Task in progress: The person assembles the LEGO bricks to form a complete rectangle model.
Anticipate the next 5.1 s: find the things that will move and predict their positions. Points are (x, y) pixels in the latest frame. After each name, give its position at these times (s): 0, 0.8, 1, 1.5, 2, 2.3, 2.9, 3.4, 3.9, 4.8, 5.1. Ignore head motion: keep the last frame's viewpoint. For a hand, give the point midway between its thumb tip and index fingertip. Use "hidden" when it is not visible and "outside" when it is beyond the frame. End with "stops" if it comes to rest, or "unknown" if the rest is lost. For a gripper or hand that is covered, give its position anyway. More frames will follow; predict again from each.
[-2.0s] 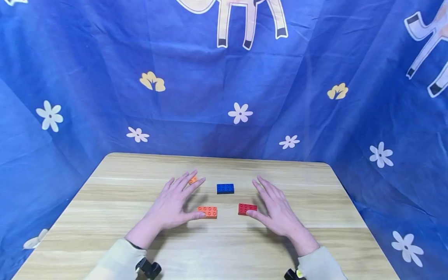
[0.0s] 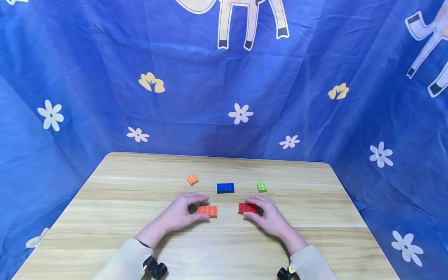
long orange LEGO brick: (208, 211) (210, 210) (211, 209) (214, 208) stops
long red LEGO brick: (248, 208) (245, 209) (243, 208) (240, 207) (235, 208) stops
left hand: (196, 209) (199, 211) (200, 211) (203, 209) stops
right hand: (233, 208) (230, 210) (229, 210) (225, 209) (220, 210) (220, 210) (220, 205) (222, 193) (219, 187) stops

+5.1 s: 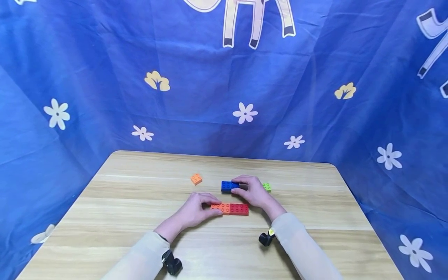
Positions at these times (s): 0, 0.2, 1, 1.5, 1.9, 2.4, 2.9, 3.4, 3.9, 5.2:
long blue LEGO brick: (230, 186) (229, 185) (229, 189) (231, 194) (231, 198) (230, 202) stops
right hand: (219, 186) (219, 186) (219, 189) (221, 195) (220, 199) (219, 203) stops

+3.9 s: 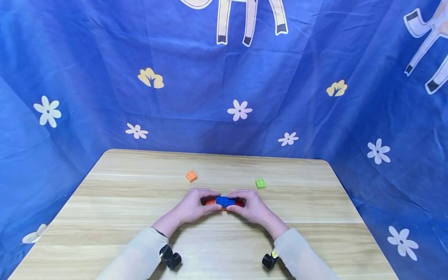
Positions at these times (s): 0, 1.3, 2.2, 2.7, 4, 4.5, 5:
right hand: (214, 204) (214, 204) (214, 205) (219, 201) (245, 181) stops

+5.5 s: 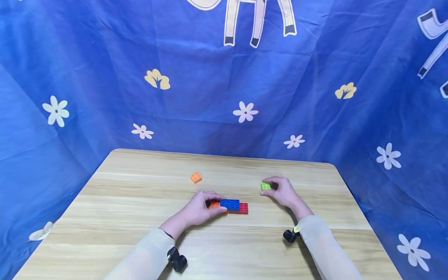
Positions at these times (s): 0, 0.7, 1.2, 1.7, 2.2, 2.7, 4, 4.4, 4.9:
small green LEGO brick: (265, 186) (266, 183) (261, 186) (255, 192) (250, 199) (246, 202) stops
left hand: (215, 206) (215, 206) (215, 206) (215, 206) (215, 206) (215, 206) (215, 205) (215, 205) (209, 193)
right hand: (250, 187) (250, 185) (245, 188) (238, 194) (232, 200) (228, 205) stops

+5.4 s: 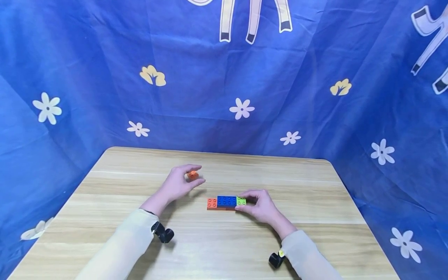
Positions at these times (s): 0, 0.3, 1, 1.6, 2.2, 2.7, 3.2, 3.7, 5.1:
small orange LEGO brick: (193, 175) (193, 175) (192, 173) (192, 171) (194, 170) (202, 177) (209, 188) (212, 197) (213, 201)
left hand: (191, 173) (186, 171) (183, 172) (182, 171) (184, 170) (192, 178) (200, 189) (203, 197) (204, 201)

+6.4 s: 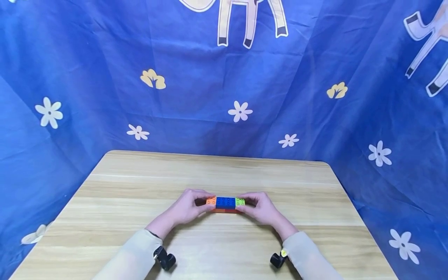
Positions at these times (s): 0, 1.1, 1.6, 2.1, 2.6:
long orange LEGO brick: (219, 210) (216, 202) (216, 200) stops
long red LEGO brick: (232, 211) (234, 203) (234, 202) (234, 199) (234, 198)
long blue LEGO brick: (225, 202) (225, 195) (225, 194) stops
small green LEGO brick: (240, 202) (239, 196) (239, 195) stops
small orange LEGO brick: (211, 201) (211, 196) (211, 194) stops

